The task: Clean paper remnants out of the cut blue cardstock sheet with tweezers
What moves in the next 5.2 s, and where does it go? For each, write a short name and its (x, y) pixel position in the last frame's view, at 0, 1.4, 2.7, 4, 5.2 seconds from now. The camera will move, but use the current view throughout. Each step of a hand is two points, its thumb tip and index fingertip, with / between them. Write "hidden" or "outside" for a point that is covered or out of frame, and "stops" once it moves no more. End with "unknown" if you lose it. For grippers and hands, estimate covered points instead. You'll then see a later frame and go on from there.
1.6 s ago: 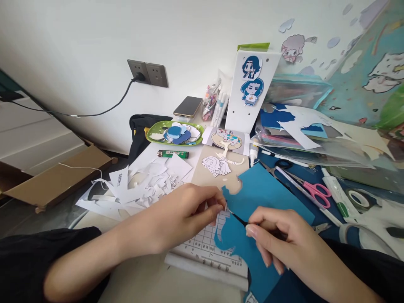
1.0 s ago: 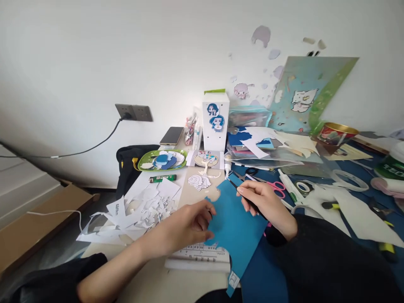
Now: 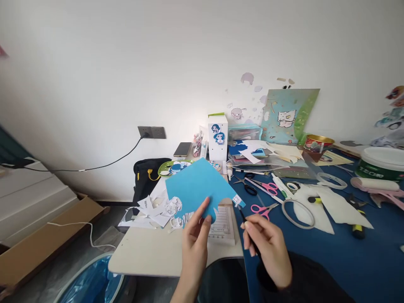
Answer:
blue cut cardstock sheet: (199, 187) (179, 198) (180, 195) (217, 198) (206, 188)
black tweezers: (247, 229) (209, 234) (229, 245) (234, 234) (224, 251)
tiny white paper piece: hidden hidden hidden (233, 205) (228, 227)
left hand: (211, 216)/(209, 201) (192, 217)/(186, 206) (191, 223)/(195, 207) (206, 225)/(203, 207) (204, 232)/(195, 207)
right hand: (249, 219)/(245, 228) (208, 235)/(212, 249) (224, 227)/(222, 240) (232, 223)/(229, 224) (222, 246)/(217, 243)

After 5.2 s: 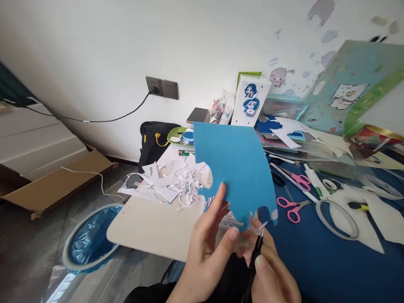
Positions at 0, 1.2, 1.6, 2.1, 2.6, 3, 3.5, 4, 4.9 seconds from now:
blue cut cardstock sheet: (235, 168) (202, 200) (201, 198) (198, 199) (196, 198) (196, 198) (193, 201) (193, 198) (281, 252)
black tweezers: (255, 257) (254, 238) (249, 229) (246, 225) (245, 223) (245, 223) (252, 230) (236, 234) (289, 234)
tiny white paper piece: (263, 226) (252, 204) (245, 203) (243, 203) (242, 203) (242, 204) (247, 209) (230, 213) (262, 219)
left hand: (230, 227)/(220, 192) (235, 210)/(243, 211) (231, 210)/(238, 211) (228, 210)/(236, 212) (229, 212)/(234, 213) (228, 211)/(235, 212) (227, 210)/(230, 215) (221, 211)/(225, 223) (259, 228)/(261, 217)
right hand: (255, 252)/(242, 241) (258, 236)/(245, 241) (250, 231)/(241, 239) (249, 231)/(240, 239) (247, 231)/(240, 242) (248, 231)/(241, 242) (251, 236)/(244, 248) (240, 240)/(236, 255) (298, 234)/(307, 258)

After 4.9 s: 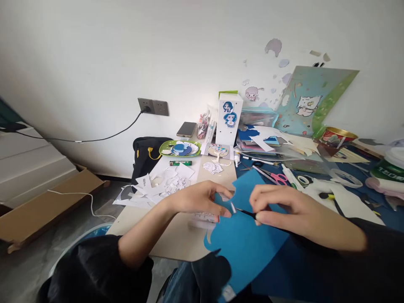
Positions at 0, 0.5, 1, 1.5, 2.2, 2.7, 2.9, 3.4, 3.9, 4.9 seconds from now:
blue cut cardstock sheet: (249, 231) (239, 202) (242, 182) (236, 181) (234, 180) (235, 181) (235, 181) (235, 180) (236, 181) (237, 183)
black tweezers: (251, 215) (249, 193) (239, 196) (238, 195) (238, 196) (237, 197) (237, 197) (237, 197) stops
tiny white paper piece: (233, 207) (232, 177) (227, 188) (226, 187) stops
left hand: (233, 216)/(236, 207) (231, 188)/(233, 178) (228, 186)/(227, 174) (226, 184)/(227, 172) (226, 182)/(228, 171) (226, 180)/(227, 173) stops
right hand: (256, 213)/(265, 231) (242, 186)/(245, 199) (238, 200)/(244, 211) (237, 195)/(242, 209) (235, 194)/(240, 208) (236, 195)/(241, 210) (235, 195)/(243, 211) (235, 196)/(243, 210) (234, 196)/(241, 212) (236, 199)/(239, 212)

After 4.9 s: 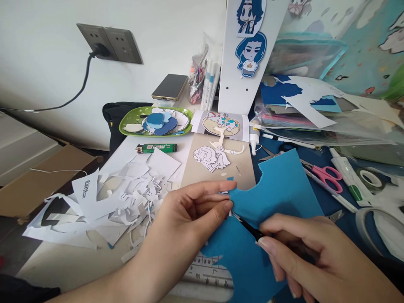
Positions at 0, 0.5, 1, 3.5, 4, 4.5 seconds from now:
blue cut cardstock sheet: (265, 215) (266, 225) (269, 217) (272, 229) (273, 228) (274, 220)
black tweezers: (256, 232) (298, 200) (342, 165) hidden hidden (356, 173)
tiny white paper piece: (230, 213) (228, 205) (224, 195) (216, 206) (216, 205) hidden
left hand: (238, 202)/(235, 184) (234, 201)/(229, 179) (210, 182)/(206, 156) (223, 193)/(220, 214) (220, 192)/(217, 209) (226, 194)/(218, 209)

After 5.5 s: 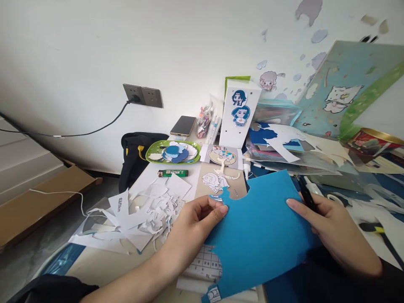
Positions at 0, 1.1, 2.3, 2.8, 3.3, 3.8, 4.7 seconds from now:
blue cut cardstock sheet: (260, 231) (266, 227) (297, 232) (320, 134) (291, 150) stops
black tweezers: (307, 196) (339, 203) outside (361, 170) (340, 191) (278, 195) (282, 207)
left hand: (229, 205)/(224, 217) (225, 206)/(221, 213) (212, 192)/(220, 197) (193, 173)/(202, 187) (195, 173)/(201, 182) (203, 186)/(203, 189) (210, 186)/(217, 187)
right hand: (287, 200)/(284, 199) (309, 206)/(298, 192) (397, 232)/(379, 217) (345, 150)/(334, 149) (324, 188)/(317, 190) (276, 206)/(278, 204) (226, 216)/(223, 213)

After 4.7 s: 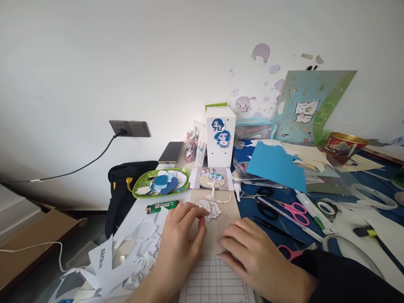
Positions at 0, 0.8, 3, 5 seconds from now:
left hand: (200, 218)/(208, 218) (205, 226)/(213, 226) (220, 238)/(226, 229) (283, 175)/(275, 173)
right hand: (222, 250)/(218, 247) (229, 236)/(227, 242) (315, 173)/(312, 179) (284, 179)/(281, 184)

